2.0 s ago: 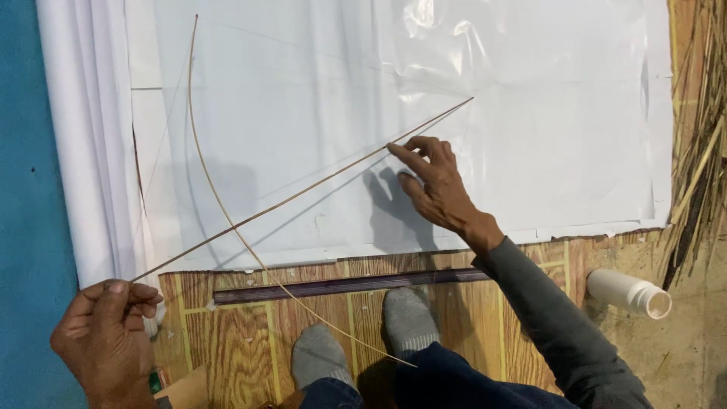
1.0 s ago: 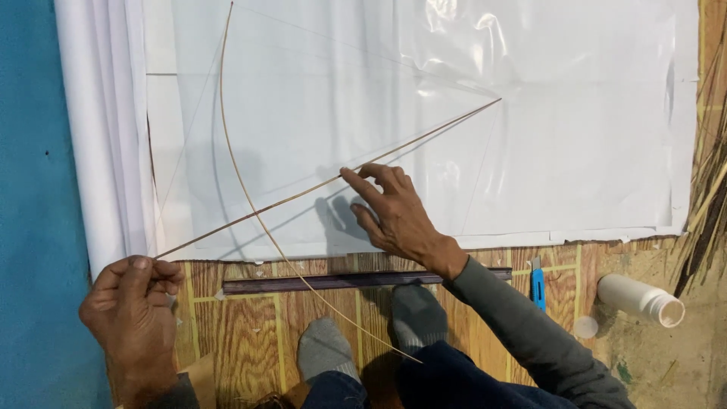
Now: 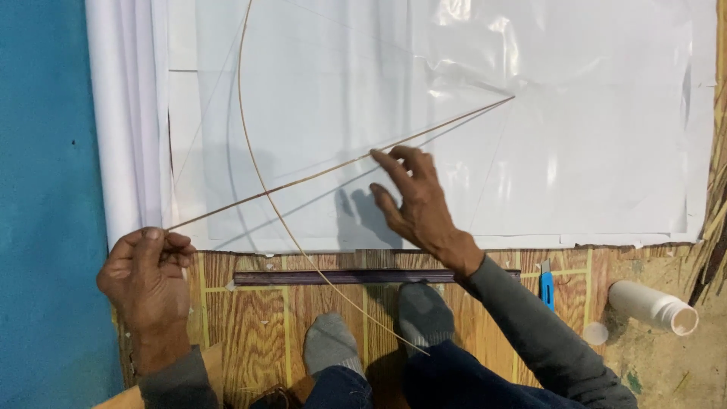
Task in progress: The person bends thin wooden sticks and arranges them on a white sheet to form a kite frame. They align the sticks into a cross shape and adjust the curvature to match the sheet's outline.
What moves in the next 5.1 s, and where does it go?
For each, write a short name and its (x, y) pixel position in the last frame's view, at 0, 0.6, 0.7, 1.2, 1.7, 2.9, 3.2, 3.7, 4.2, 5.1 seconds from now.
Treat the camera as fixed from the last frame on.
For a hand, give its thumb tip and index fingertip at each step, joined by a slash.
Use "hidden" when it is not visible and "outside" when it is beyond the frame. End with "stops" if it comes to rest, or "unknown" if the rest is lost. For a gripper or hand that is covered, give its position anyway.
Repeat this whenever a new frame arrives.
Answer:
thin wooden stick kite frame: (267, 192) (322, 178) (324, 178) (331, 181) (334, 181) (333, 181) (338, 177) (353, 179) (364, 180) (366, 179)
left hand: (159, 230)/(168, 235) (225, 223)/(234, 223) (225, 224)/(234, 224) (234, 228)/(244, 229) (240, 230)/(248, 231) (247, 234)/(253, 232) (249, 231)/(259, 232) (265, 235)/(278, 236) (276, 236)/(293, 238) (280, 236)/(293, 238)
right hand: (375, 186)/(376, 153) (397, 177)/(393, 146) (410, 167)/(408, 136) (425, 160)/(424, 133) (416, 165)/(418, 136) (456, 128)/(463, 102) (366, 196)/(361, 165) (385, 183)/(382, 153) (346, 231)/(333, 200) (314, 261)/(304, 219)

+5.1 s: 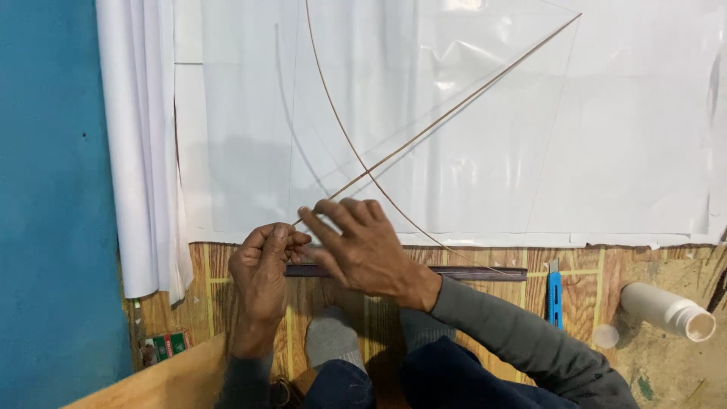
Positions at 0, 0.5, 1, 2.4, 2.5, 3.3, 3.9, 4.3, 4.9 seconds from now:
thin wooden stick kite frame: (368, 172) (349, 175) (312, 193) (311, 197) (311, 198) (313, 201) (312, 201) (316, 198) (345, 182)
left hand: (280, 229)/(293, 230) (260, 231)/(272, 232) (223, 247)/(232, 247) (222, 251)/(229, 252) (222, 252)/(229, 253) (223, 258)/(231, 257) (223, 257)/(232, 260) (228, 256)/(236, 256) (261, 236)/(276, 241)
right hand: (312, 254)/(303, 212) (526, 181)/(530, 155) (661, 321)/(697, 331) (682, 313)/(720, 324) (693, 311)/(713, 322) (421, 165)/(422, 128) (429, 152)/(432, 119) (370, 203)/(364, 163) (322, 247)/(306, 205)

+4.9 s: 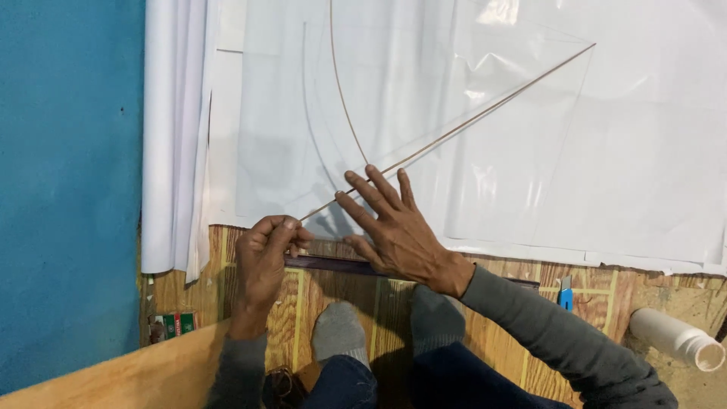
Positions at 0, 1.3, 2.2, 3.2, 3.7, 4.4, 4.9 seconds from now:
thin wooden stick kite frame: (374, 176) (364, 178) (377, 174) (439, 193) (636, 56) (537, 83) (524, 58)
left hand: (288, 221)/(300, 227) (278, 223)/(289, 228) (288, 222)/(302, 228) (388, 280)/(398, 273) (263, 214)/(275, 207) (293, 247)/(301, 230) (341, 261)/(343, 244)
right hand: (345, 237)/(334, 195) (509, 115)/(520, 82) (348, 235)/(330, 196) (475, 105)/(491, 87) (561, 12)/outside (481, 120)/(446, 106) (540, 146)/(561, 102)

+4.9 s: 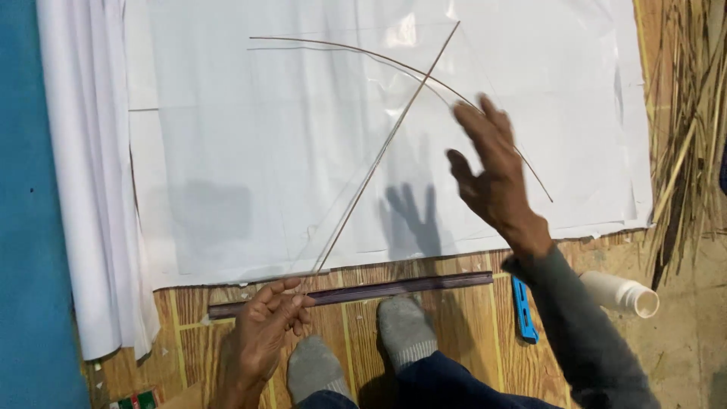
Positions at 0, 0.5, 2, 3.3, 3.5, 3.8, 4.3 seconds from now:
thin wooden stick kite frame: (427, 76) (435, 75) (432, 70) (420, 71) (421, 70) (420, 69) (412, 68)
left hand: (300, 298)/(300, 280) (334, 311)/(337, 296) (310, 300)/(320, 299) (300, 295)/(311, 301) (300, 295)/(311, 298) (299, 293)/(310, 298) (295, 288)/(310, 289)
right hand: (456, 152)/(460, 113) (608, 296)/(674, 294) (564, 261)/(572, 243) (351, 272)/(328, 235) (370, 214)/(358, 181) (349, 263)/(328, 229) (330, 301)/(304, 268)

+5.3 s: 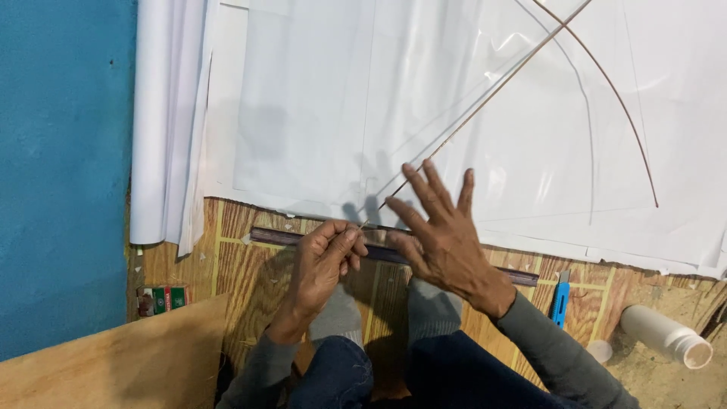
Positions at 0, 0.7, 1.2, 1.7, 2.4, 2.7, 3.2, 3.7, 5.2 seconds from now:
thin wooden stick kite frame: (563, 24) (559, 23) (562, 22) (560, 22) (559, 23) (556, 24) (562, 25) (542, 43) (538, 39)
left hand: (352, 234)/(364, 236) (350, 231)/(361, 236) (351, 227)/(364, 233) (350, 227)/(362, 233) (348, 228)/(360, 233) (345, 230)/(358, 232) (339, 240)/(352, 243) (316, 256)/(328, 273) (315, 251)/(328, 270)
right hand: (390, 235)/(385, 201) (415, 200)/(413, 165) (373, 253)/(360, 225) (379, 236)/(369, 206) (391, 223)/(383, 182) (422, 188)/(421, 151) (402, 215)/(392, 172) (514, 94)/(516, 59) (483, 129)/(483, 85)

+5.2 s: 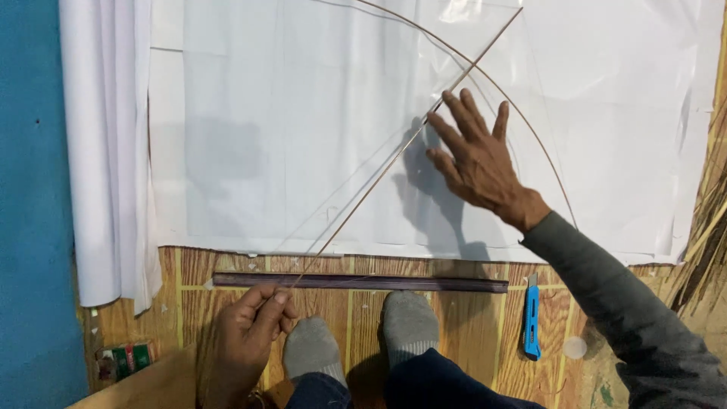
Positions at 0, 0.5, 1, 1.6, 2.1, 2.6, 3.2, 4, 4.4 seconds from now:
thin wooden stick kite frame: (473, 65) (483, 65) (501, 66) (490, 71) (497, 85) (584, 87) (486, 34) (290, 33) (307, 42)
left hand: (280, 293)/(296, 310) (288, 292)/(302, 297) (301, 304)/(317, 310) (314, 322)/(329, 323) (327, 313)/(343, 310) (330, 219)/(330, 223) (333, 344)/(329, 349) (202, 272)/(206, 260) (205, 257)/(208, 248)
right hand: (432, 154)/(427, 111) (322, 355)/(294, 309) (407, 239)/(403, 226) (411, 188)/(411, 188) (437, 173)/(447, 163) (534, 152)/(568, 127) (505, 124)/(508, 125) (435, 170)/(428, 160) (445, 172)/(436, 165)

